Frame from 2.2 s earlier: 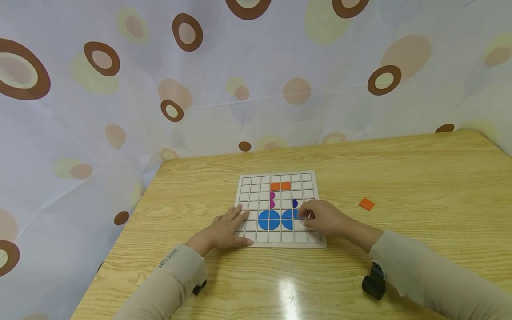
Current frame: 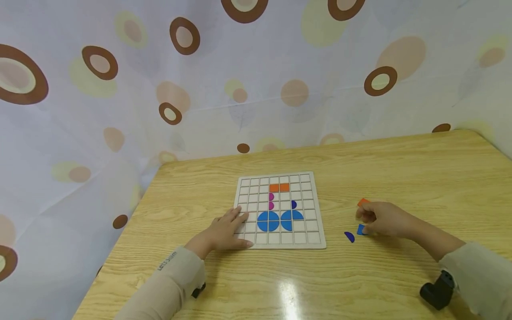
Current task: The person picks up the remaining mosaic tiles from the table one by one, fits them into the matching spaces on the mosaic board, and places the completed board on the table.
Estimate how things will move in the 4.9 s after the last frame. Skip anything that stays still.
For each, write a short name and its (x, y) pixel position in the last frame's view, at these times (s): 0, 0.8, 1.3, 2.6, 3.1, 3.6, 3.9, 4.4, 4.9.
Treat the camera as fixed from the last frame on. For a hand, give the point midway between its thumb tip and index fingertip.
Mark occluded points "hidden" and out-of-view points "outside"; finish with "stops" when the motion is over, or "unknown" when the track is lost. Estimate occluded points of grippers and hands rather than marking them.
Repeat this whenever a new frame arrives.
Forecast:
light blue quarter-circle tile: (362, 229) (362, 229) (360, 227) (319, 220) (309, 219) (305, 222) (301, 223) stops
right hand: (360, 223) (363, 226) (360, 224) (323, 215) (314, 215) (308, 216) (305, 217) (303, 218) (301, 218)

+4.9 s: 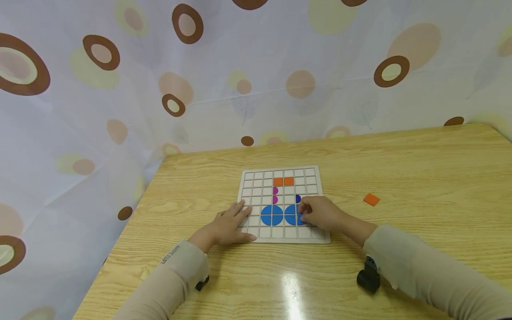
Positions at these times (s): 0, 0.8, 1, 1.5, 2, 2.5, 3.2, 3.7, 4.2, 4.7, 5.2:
dark blue semicircle tile: (355, 234) (355, 234) (355, 234) (355, 234) (355, 234) (355, 234) (354, 232) (352, 231) (351, 231) (349, 228) (340, 219)
right hand: (305, 214) (305, 216) (305, 216) (314, 212) (334, 212) (346, 216) (352, 226) (353, 229) (354, 229) (350, 225) (341, 217)

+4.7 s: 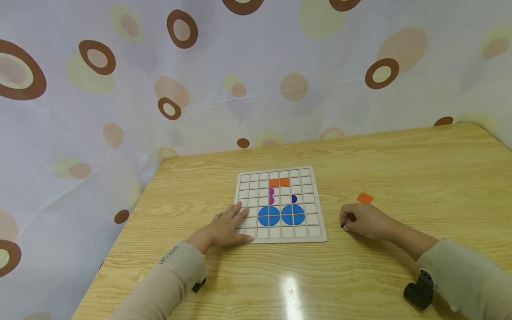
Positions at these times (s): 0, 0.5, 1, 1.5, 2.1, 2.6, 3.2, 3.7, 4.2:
dark blue semicircle tile: (343, 226) (334, 218) (326, 209) (316, 198) (308, 190) (303, 187) (297, 188) stops
right hand: (345, 223) (336, 216) (330, 207) (321, 196) (311, 187) (306, 183) (301, 184) stops

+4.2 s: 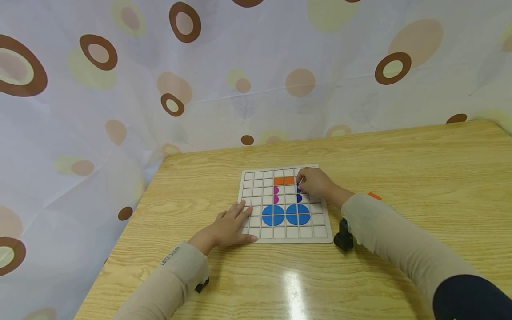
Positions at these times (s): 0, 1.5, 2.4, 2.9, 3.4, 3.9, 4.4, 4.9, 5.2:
right hand: (304, 184) (311, 186) (333, 192) (348, 192) (360, 189) (369, 191) (370, 196) stops

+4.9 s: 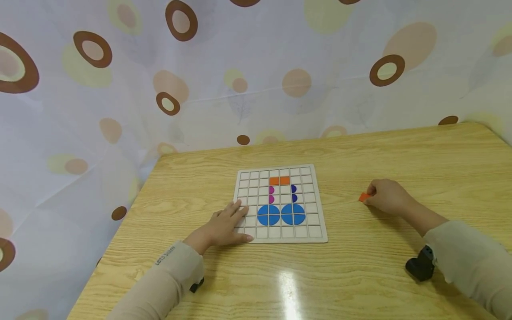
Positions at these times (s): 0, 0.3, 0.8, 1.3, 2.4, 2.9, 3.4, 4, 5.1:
orange square tile: (364, 197) (364, 198) (363, 193) (351, 187) (314, 179) (302, 178) (297, 178) stops
right hand: (367, 198) (366, 197) (364, 192) (354, 185) (320, 177) (307, 175) (302, 175) stops

